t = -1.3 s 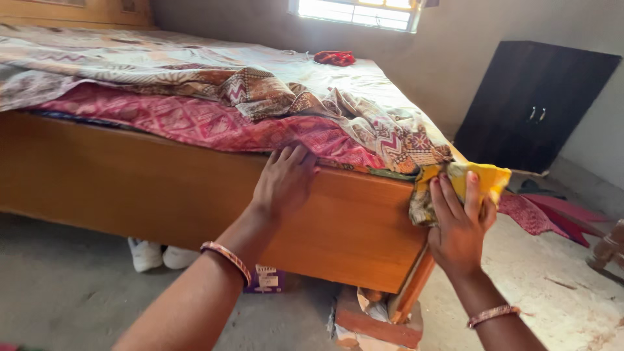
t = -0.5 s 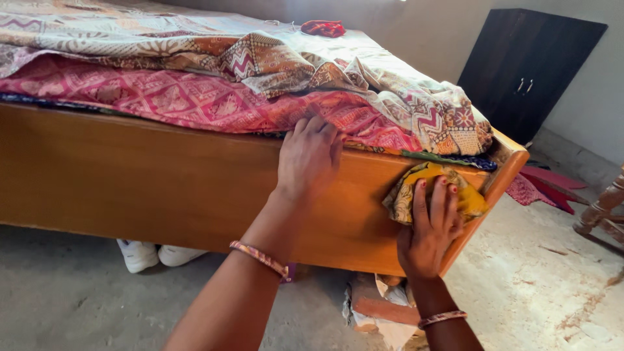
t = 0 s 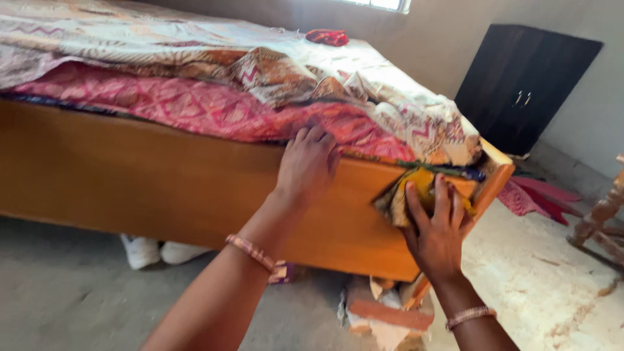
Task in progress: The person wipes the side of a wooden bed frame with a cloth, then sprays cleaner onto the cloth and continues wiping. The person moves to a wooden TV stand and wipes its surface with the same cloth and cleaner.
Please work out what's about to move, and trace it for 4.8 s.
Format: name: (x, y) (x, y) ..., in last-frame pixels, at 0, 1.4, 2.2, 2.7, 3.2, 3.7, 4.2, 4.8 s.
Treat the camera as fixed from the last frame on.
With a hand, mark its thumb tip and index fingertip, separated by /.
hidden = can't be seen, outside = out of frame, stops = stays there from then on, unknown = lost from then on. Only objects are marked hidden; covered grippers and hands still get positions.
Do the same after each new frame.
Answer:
yellow patterned cloth: (421, 196) (321, 204) (323, 212) (402, 239) (371, 251) (353, 254) (418, 242) (293, 204)
left hand: (339, 150)/(331, 144) (241, 247)/(220, 197) (221, 235)/(176, 201) (225, 239)/(185, 203) (221, 244)/(187, 206) (219, 243)/(186, 204) (212, 237)/(192, 203) (172, 227)/(160, 204)
right hand: (402, 226)/(409, 189) (326, 221)/(315, 196) (330, 223)/(330, 205) (402, 250)/(417, 239) (373, 263)/(381, 247) (350, 261)/(361, 248) (416, 253)/(429, 243) (310, 225)/(297, 203)

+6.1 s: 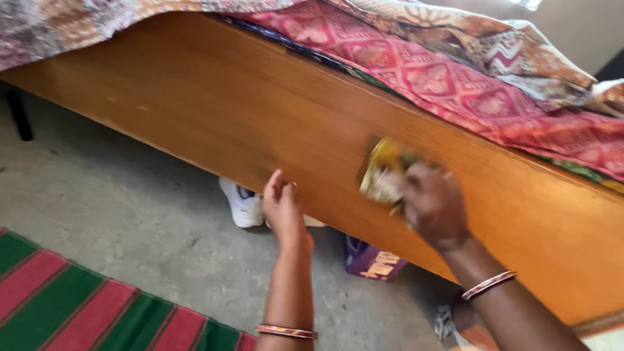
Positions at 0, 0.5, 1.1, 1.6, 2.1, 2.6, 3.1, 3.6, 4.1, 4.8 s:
yellow patterned cloth: (390, 174) (325, 200) (535, 178) (426, 154) (326, 129) (317, 219) (496, 153) (488, 136) (490, 136) (497, 138)
left hand: (290, 184)/(281, 169) (282, 187)/(274, 174) (303, 186)/(289, 168) (281, 187)/(280, 176) (281, 196)/(276, 185) (287, 196)/(278, 189) (358, 185)/(344, 149) (432, 166)/(452, 111) (432, 128)/(428, 111) (450, 86)/(422, 96)
right hand: (405, 191)/(387, 171) (336, 219)/(322, 204) (531, 191)/(545, 168) (446, 175)/(427, 149) (346, 152)/(326, 132) (333, 243)/(316, 226) (513, 181)/(505, 148) (498, 168)/(504, 135) (498, 154)/(507, 132) (509, 161)/(517, 135)

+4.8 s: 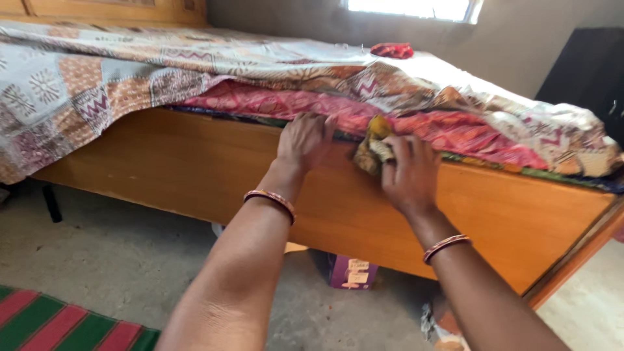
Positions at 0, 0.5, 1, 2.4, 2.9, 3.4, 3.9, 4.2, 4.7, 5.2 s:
yellow patterned cloth: (375, 147) (377, 146) (372, 149) (211, 197) (118, 225) (130, 233) (200, 229) (253, 240) (291, 277) (287, 277)
blue spray bottle: outside outside outside outside outside outside (49, 307) (97, 295) (180, 318) (203, 311)
left hand: (335, 117)/(325, 127) (335, 124)/(327, 131) (337, 137)/(324, 139) (94, 224)/(94, 213) outside/(82, 306) outside (110, 255)/(111, 250) (170, 233)/(173, 236) (252, 269)/(240, 277) (260, 254)/(264, 257)
right hand: (391, 162)/(387, 141) (391, 162)/(389, 141) (388, 167)/(383, 144) (218, 206)/(201, 203) (123, 240)/(105, 238) (143, 245)/(120, 244) (217, 221)/(188, 215) (264, 234)/(255, 216) (297, 270)/(287, 252) (296, 266)/(281, 260)

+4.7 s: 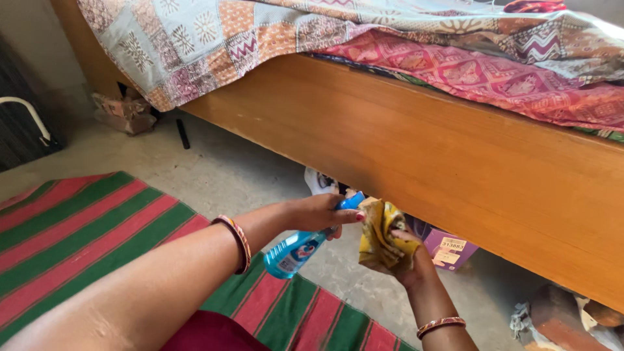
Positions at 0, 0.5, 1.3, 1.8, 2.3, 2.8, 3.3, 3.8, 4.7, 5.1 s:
yellow patterned cloth: (386, 237) (380, 236) (356, 246) (359, 234) (355, 235) (327, 207) (262, 185) (262, 180) (374, 127) (340, 137)
blue spray bottle: (306, 242) (324, 241) (301, 253) (288, 243) (292, 243) (211, 189) (124, 241) (127, 243) (110, 222) (110, 222)
left hand: (363, 217)/(345, 223) (372, 205)/(367, 211) (355, 217)/(355, 216) (349, 212)/(333, 222) (352, 215)/(337, 228) (241, 157)/(237, 164) (145, 217)/(123, 207) (140, 231)/(117, 216) (270, 160)/(272, 157) (267, 156)/(269, 154)
right hand: (395, 232)/(384, 213) (391, 229)/(376, 220) (360, 228)/(352, 217) (367, 226)/(357, 218) (365, 226)/(357, 217) (334, 198)/(327, 193) (265, 174)/(261, 171) (265, 170)/(261, 168) (375, 152)/(358, 129) (342, 155)/(328, 144)

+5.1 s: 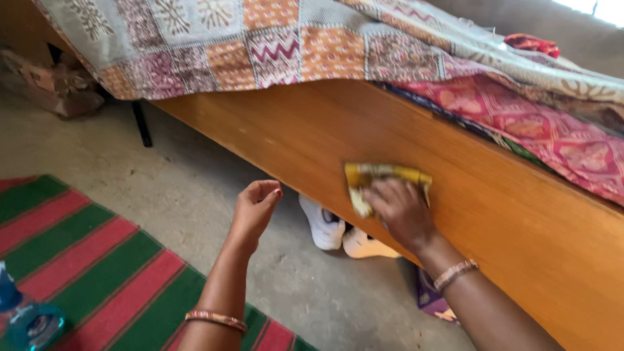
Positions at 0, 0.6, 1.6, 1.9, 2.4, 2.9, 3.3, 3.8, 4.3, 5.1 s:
yellow patterned cloth: (382, 185) (358, 134) (332, 160) (290, 116) (299, 143) (280, 161) (366, 201) (415, 200) (396, 187) (345, 197)
left hand: (278, 192)/(278, 187) (262, 183)/(261, 179) (241, 178)/(243, 174) (239, 178)/(241, 173) (243, 179)/(245, 175) (247, 183)/(249, 179) (258, 186)/(260, 183) (268, 199)/(269, 194) (273, 203)/(273, 200) (271, 193)/(272, 191)
right hand: (381, 207)/(366, 192) (361, 150)/(344, 141) (332, 177)/(317, 167) (285, 127)/(277, 120) (298, 159)/(285, 151) (280, 178)/(270, 169) (367, 220)/(354, 210) (412, 215)/(395, 205) (410, 211)/(398, 194) (360, 204)/(347, 197)

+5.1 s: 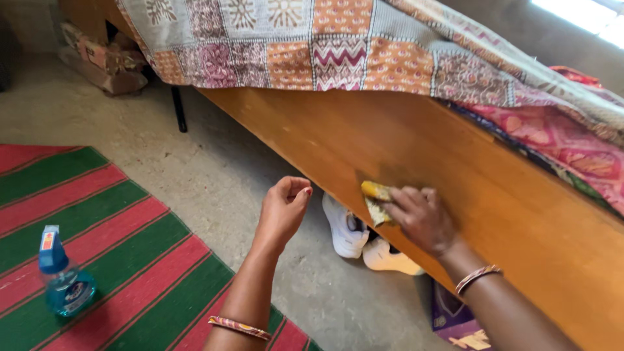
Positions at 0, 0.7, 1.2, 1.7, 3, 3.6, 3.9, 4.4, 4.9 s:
yellow patterned cloth: (382, 203) (399, 246) (583, 228) (620, 240) outside outside outside outside outside
left hand: (307, 189)/(308, 186) (316, 198)/(313, 194) (352, 226)/(351, 217) (554, 236)/(604, 197) (528, 225)/(585, 175) (522, 215)/(578, 173) (505, 210)/(566, 165) (522, 210)/(581, 166) (535, 308)/(579, 261)
right hand: (397, 212)/(385, 203) (417, 257)/(405, 244) (581, 274)/(598, 227) (614, 285)/outside outside outside outside outside outside

